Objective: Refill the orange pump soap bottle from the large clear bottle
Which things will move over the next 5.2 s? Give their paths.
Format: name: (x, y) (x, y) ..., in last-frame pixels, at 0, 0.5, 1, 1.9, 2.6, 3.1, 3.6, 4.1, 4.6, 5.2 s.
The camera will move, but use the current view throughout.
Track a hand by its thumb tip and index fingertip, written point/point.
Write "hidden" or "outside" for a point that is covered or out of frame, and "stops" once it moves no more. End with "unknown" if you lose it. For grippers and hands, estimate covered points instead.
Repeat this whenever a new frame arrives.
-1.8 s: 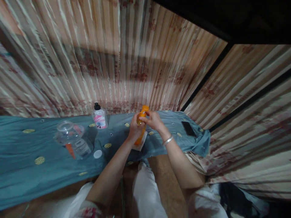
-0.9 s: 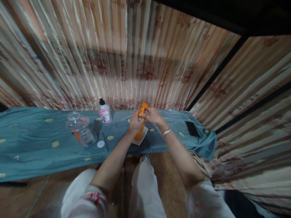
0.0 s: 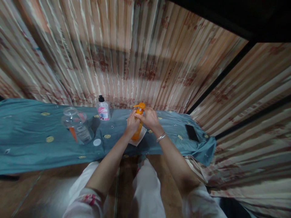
right hand: (135, 114)/(140, 111) (140, 112)/(138, 110) (140, 112)/(142, 111) (140, 111)/(143, 109) (140, 113)/(142, 111) stops

